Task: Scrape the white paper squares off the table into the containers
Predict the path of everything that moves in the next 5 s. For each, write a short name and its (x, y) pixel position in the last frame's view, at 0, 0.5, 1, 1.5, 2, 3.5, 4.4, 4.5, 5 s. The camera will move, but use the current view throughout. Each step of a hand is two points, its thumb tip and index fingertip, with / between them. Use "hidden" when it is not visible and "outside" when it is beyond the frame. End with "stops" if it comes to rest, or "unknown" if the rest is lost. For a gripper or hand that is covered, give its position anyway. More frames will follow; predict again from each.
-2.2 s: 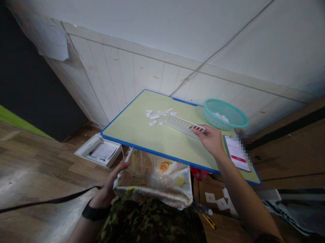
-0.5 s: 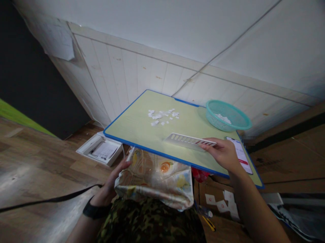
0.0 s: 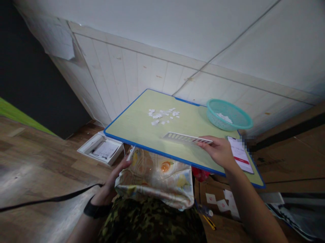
white slotted plastic scraper: (186, 139) (189, 139) (186, 137) (188, 142) (186, 146) (187, 145) (193, 140) (197, 127) (195, 122)
right hand: (198, 143)/(195, 141) (201, 143)/(199, 141) (197, 141)/(194, 138) (200, 148)/(198, 146) (198, 151)/(195, 150) (198, 149)/(196, 147) (206, 143)/(204, 141) (207, 133)/(206, 130) (204, 124)/(203, 123)

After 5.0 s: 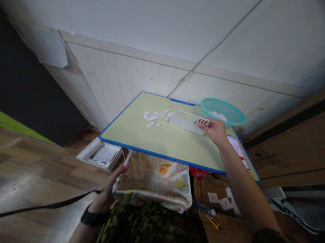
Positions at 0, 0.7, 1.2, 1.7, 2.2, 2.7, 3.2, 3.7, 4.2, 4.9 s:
white slotted plastic scraper: (189, 122) (187, 120) (192, 121) (187, 125) (185, 128) (184, 126) (185, 136) (183, 135) (192, 145) (189, 148)
rectangular bin with fruit-print liner: (154, 180) (158, 184) (159, 185) (159, 186) (159, 184) (160, 185) (159, 183) (157, 183) stops
left hand: (130, 168)/(129, 168) (132, 179)/(131, 175) (134, 176)/(137, 173) (134, 176)/(135, 174) (133, 174)/(137, 169) (135, 172)/(136, 168) (134, 170)/(137, 167) (134, 168)/(139, 162) (134, 168)/(138, 163) (132, 166)/(137, 161)
right hand: (197, 123)/(197, 123) (195, 121)/(194, 121) (200, 122)/(199, 121) (197, 126)/(196, 125) (196, 130)/(194, 128) (195, 128)/(194, 126) (196, 138)/(195, 136) (192, 139)/(190, 137) (202, 149)/(200, 147) (201, 154)/(198, 152)

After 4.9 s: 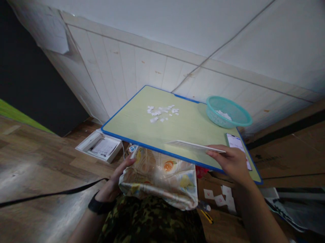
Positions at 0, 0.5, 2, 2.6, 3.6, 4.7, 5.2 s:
white slotted plastic scraper: (195, 146) (194, 152) (189, 137) (190, 152) (169, 115) (176, 126) (177, 126)
right hand: (208, 152)/(204, 150) (205, 156)/(199, 153) (200, 143)/(198, 141) (204, 157)/(199, 155) (179, 118)/(177, 116) (186, 127)/(184, 125) (188, 127)/(187, 125)

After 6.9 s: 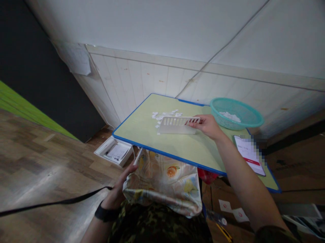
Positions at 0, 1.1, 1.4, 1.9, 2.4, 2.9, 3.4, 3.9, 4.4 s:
white slotted plastic scraper: (179, 125) (187, 123) (191, 121) (192, 123) (190, 124) (230, 121) (201, 128) (192, 131) (191, 127)
left hand: (139, 166)/(141, 161) (138, 166)/(138, 162) (138, 165)/(138, 168) (138, 167)/(137, 167) (139, 168)/(142, 164) (139, 168)/(138, 166) (139, 169)/(138, 167) (136, 169)/(136, 165) (136, 169)/(135, 167)
right hand: (188, 125)/(187, 124) (196, 122)/(196, 122) (200, 121)/(201, 120) (201, 123)/(201, 122) (200, 123)/(199, 121) (241, 126)/(243, 125) (214, 130)/(213, 129) (204, 134)/(202, 133) (201, 128)/(199, 128)

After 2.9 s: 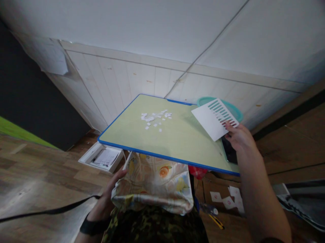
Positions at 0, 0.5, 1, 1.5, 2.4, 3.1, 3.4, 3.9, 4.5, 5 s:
white slotted plastic scraper: (215, 119) (189, 127) (181, 130) (179, 126) (181, 130) (183, 125) (180, 130) (178, 135) (181, 140) (178, 142)
white paper square: (160, 130) (160, 130) (160, 130) (160, 130) (161, 131) (163, 127) (160, 133) (157, 135) (158, 140) (152, 144)
right hand: (224, 123)/(226, 122) (201, 129)/(199, 127) (191, 132)/(190, 131) (188, 127)/(187, 127) (191, 130)/(189, 129) (192, 126)/(190, 125) (189, 131)/(188, 130) (188, 138)/(186, 137) (191, 143)/(189, 142) (189, 145)/(187, 145)

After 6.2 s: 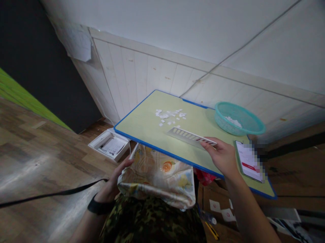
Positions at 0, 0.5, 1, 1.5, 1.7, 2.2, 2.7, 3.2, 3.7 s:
white slotted plastic scraper: (190, 137) (182, 143) (183, 147) (183, 130) (183, 127) (183, 126) (192, 128) (204, 129) (208, 129)
white paper square: (178, 126) (178, 126) (178, 126) hidden hidden hidden hidden (181, 130) (185, 130)
left hand: (135, 161)/(138, 157) (134, 160)/(134, 157) (133, 159)/(132, 160) (134, 161)/(133, 160) (134, 161)/(134, 159) (134, 160)/(137, 155) (133, 161)/(133, 160) stops
right hand: (202, 144)/(200, 141) (194, 148)/(190, 146) (196, 150)/(193, 148) (193, 134)/(191, 131) (193, 131)/(191, 128) (194, 128)/(192, 127) (202, 129)/(201, 128) (215, 129)/(215, 129) (218, 128)/(219, 128)

